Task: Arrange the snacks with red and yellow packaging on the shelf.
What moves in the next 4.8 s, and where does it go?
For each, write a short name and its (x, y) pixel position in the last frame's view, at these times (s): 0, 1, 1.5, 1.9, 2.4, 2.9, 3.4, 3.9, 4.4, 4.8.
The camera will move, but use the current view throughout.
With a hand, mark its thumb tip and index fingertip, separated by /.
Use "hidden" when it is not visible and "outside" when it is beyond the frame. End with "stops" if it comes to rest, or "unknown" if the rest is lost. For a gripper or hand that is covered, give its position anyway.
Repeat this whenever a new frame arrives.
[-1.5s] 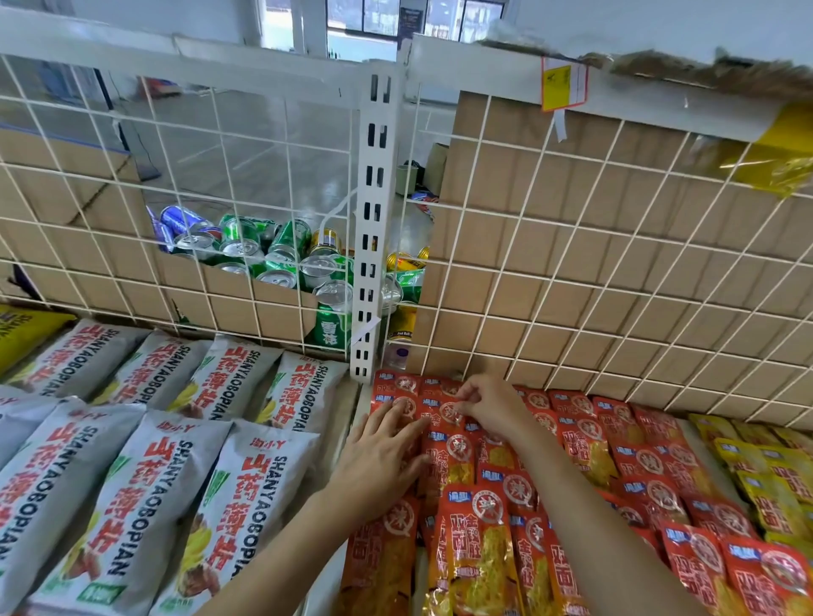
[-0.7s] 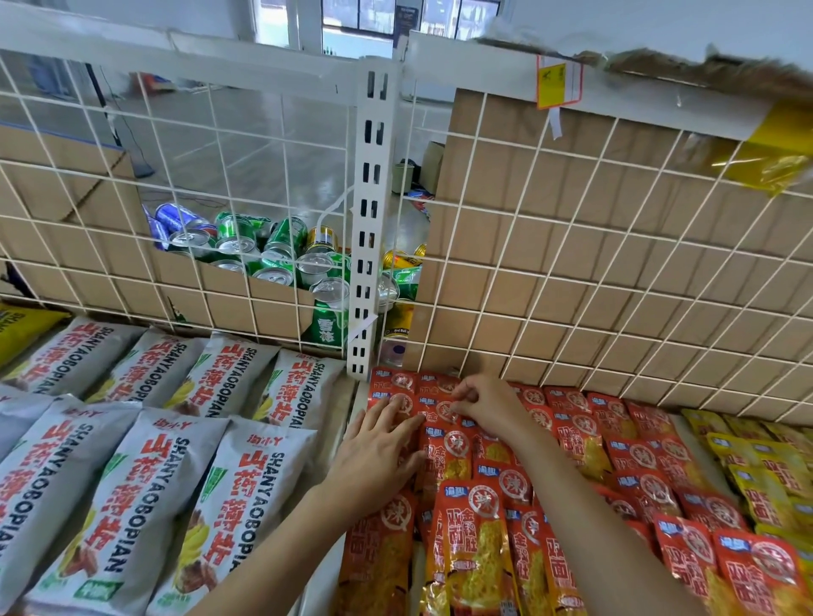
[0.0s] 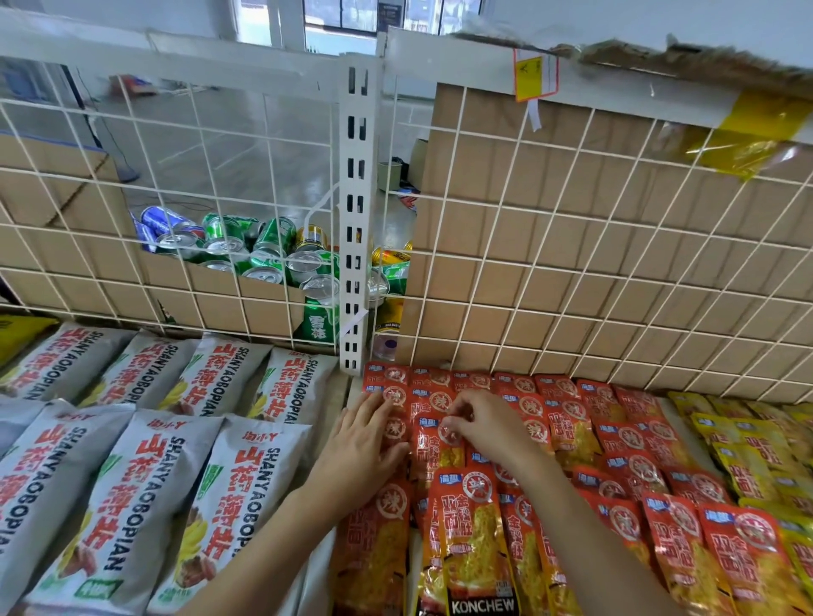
red and yellow KONCHEW snack packet: (475, 541) (475, 541) (475, 541) (475, 541) (473, 555) (489, 539) (533, 536) (536, 535) (533, 538) (529, 541)
red and yellow KONCHEW snack packet: hidden hidden hidden (432, 566) (432, 566) (432, 566) (462, 568) (455, 550) (445, 520) (445, 519)
left hand: (410, 434)/(392, 384) (416, 447)/(408, 391) (414, 448)/(420, 402) (416, 448)/(419, 402) (420, 458)/(427, 424) (419, 469)/(423, 457) (459, 533)/(462, 461) (456, 463)/(469, 457) (428, 418)/(440, 415) (433, 456)/(425, 442)
right hand: (439, 416)/(447, 415) (434, 411)/(437, 410) (435, 409)/(440, 409) (454, 438)/(467, 436) (439, 504)/(456, 474) (480, 473)/(486, 468) (519, 476)/(524, 467) (524, 470)/(527, 464) (520, 470)/(525, 466) (517, 474)/(522, 468)

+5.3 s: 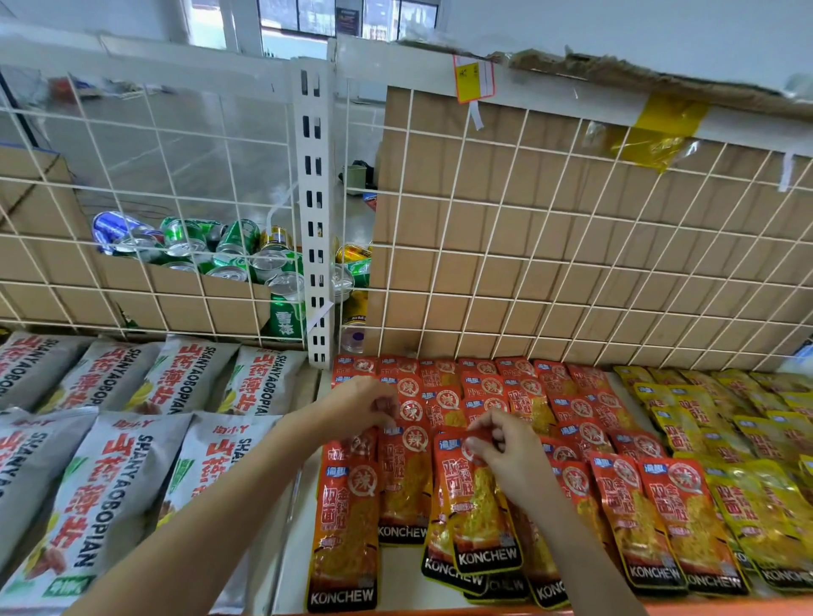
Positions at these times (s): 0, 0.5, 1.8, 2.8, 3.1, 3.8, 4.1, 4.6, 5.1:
red and yellow KONCHEW snack packet: (474, 502) (417, 499) (410, 528) (410, 534) (405, 527) stops
left hand: (395, 418)/(397, 416) (393, 415)/(395, 410) (396, 499)/(388, 426) (392, 494)/(354, 415) (389, 483)/(370, 420) (372, 486)/(356, 415) (378, 464)/(343, 408) (361, 444)/(338, 404) (370, 440)/(360, 406)
right hand: (463, 441)/(466, 436) (411, 435)/(414, 430) (410, 456)/(421, 443) (409, 445)/(415, 433) (382, 461)/(392, 404) (383, 465)/(391, 414) (386, 460)/(391, 410) (401, 433)/(397, 407) (406, 433)/(402, 411)

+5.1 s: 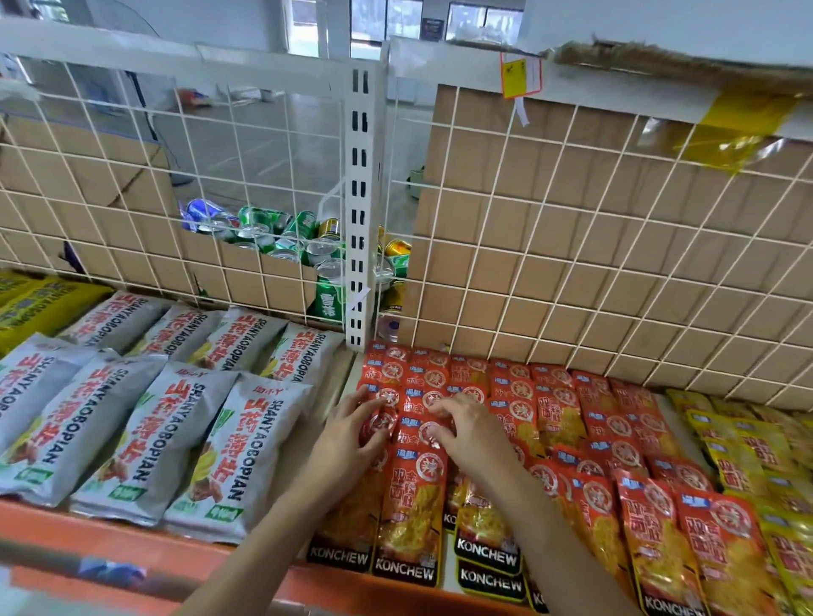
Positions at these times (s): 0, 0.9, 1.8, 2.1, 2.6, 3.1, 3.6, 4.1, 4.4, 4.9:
left hand: (390, 421)/(386, 389) (419, 481)/(431, 430) (401, 431)/(405, 396) (427, 405)/(430, 373) (468, 408)/(447, 359) stops
right hand: (424, 419)/(424, 400) (429, 415)/(426, 407) (462, 392)/(462, 378) (492, 391)/(490, 375) (467, 380)/(470, 378) (474, 368)/(475, 372) (474, 371)/(473, 374) (448, 363)/(445, 344) (448, 365)/(444, 347) (470, 371)/(471, 370)

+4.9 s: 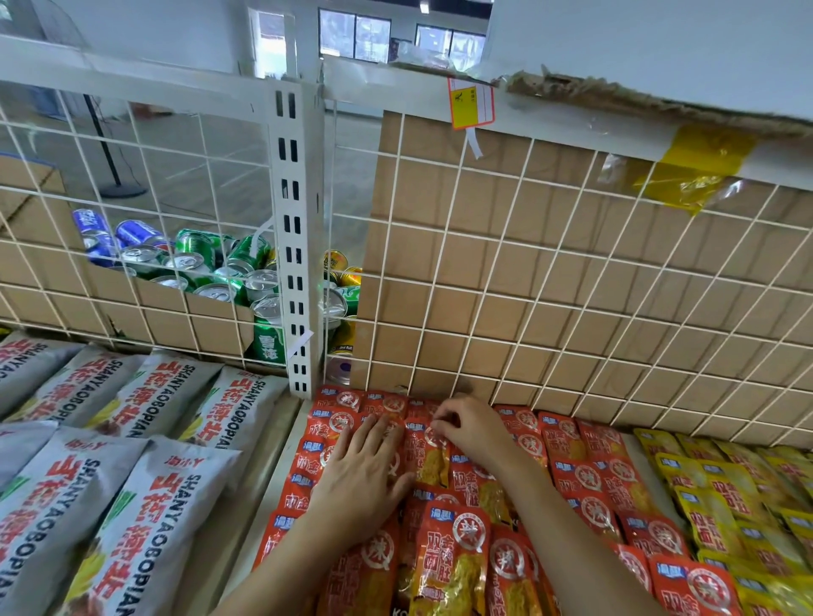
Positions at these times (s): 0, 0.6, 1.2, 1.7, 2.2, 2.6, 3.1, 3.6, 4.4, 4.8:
red and yellow KONCHEW snack packet: (451, 566) (451, 566) (458, 575) (543, 598) outside stops
red and yellow KONCHEW snack packet: hidden hidden outside outside outside outside (446, 596) (436, 571) (429, 570) (427, 571)
left hand: (414, 476)/(402, 408) (415, 456)/(408, 420) (418, 483)/(424, 466) (405, 491)/(416, 460) (430, 488)/(431, 465) (432, 484)/(437, 465) (429, 452)/(430, 448) (425, 445)/(427, 443) stops
right hand: (430, 418)/(431, 415) (442, 434)/(445, 436) (472, 501)/(474, 502) (520, 492)/(519, 481) (441, 549)/(450, 514) (438, 557)/(451, 523) (436, 495)/(444, 491) (428, 486)/(428, 478) (424, 483)/(428, 480) (422, 477)/(426, 472)

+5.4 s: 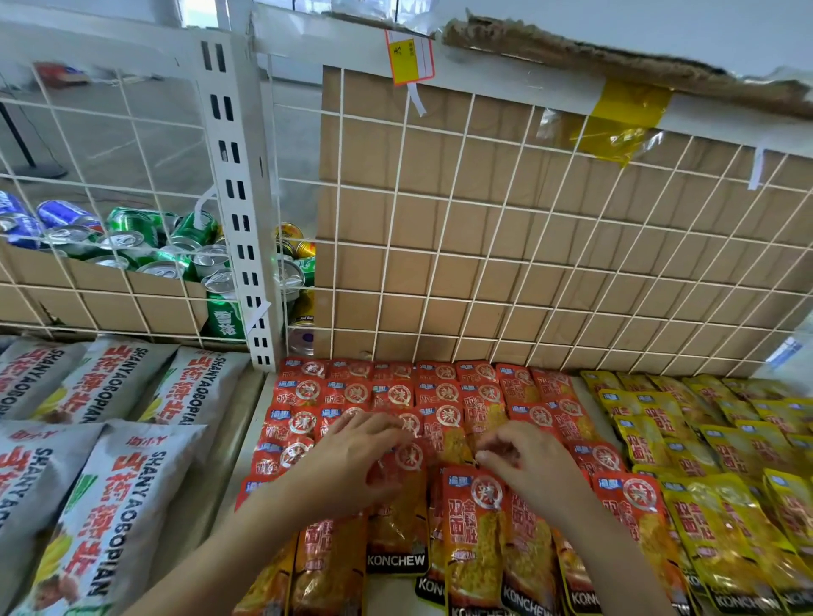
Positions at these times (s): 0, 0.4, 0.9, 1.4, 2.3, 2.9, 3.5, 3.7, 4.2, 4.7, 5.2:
red and yellow KONCHEW snack packet: (474, 540) (476, 547) (418, 536) (404, 556) (399, 550) stops
left hand: (407, 477)/(421, 423) (388, 494)/(408, 433) (371, 459)/(392, 417) (372, 449)/(388, 415) (366, 409)/(386, 392) (352, 480)/(348, 472) (424, 523)/(422, 439) (412, 503)/(404, 464) (410, 507)/(406, 463) (412, 512)/(414, 469) (412, 519)/(418, 473)
right hand: (472, 449)/(472, 446) (460, 473)/(472, 473) (418, 457)/(421, 464) (390, 483)/(396, 468) (388, 470)/(397, 433) (365, 513)/(390, 428) (410, 410)/(413, 405) (411, 405)/(413, 411) (414, 397)/(413, 407) (403, 432)/(415, 438) (402, 427)/(413, 438)

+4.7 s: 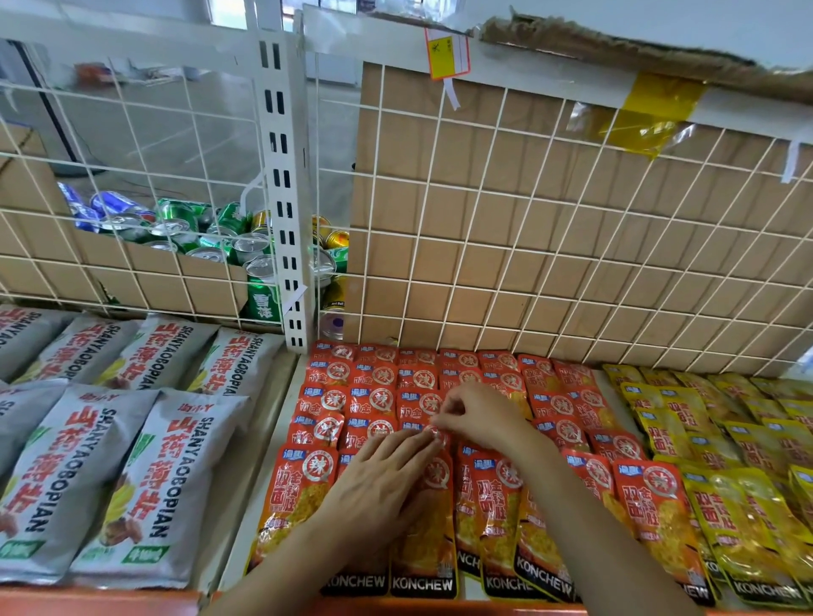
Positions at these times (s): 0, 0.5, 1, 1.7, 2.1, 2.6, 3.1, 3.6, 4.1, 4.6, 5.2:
left hand: (437, 485)/(438, 448) (437, 492)/(442, 451) (425, 490)/(428, 455) (419, 518)/(424, 470) (439, 464)/(438, 404) (456, 435)/(449, 432) (454, 435)/(440, 441) (462, 443)/(457, 394) (460, 441)/(455, 394) (457, 437)/(443, 432) (462, 443)/(453, 394)
right hand: (428, 413)/(439, 419) (427, 409)/(437, 419) (393, 407)/(399, 410) (383, 408)/(387, 408) (464, 381)/(463, 376) (462, 394)/(469, 380) (466, 387)/(472, 383) (424, 363)/(428, 368) (428, 365)/(430, 370) (461, 390)/(469, 382) (473, 386)/(480, 377)

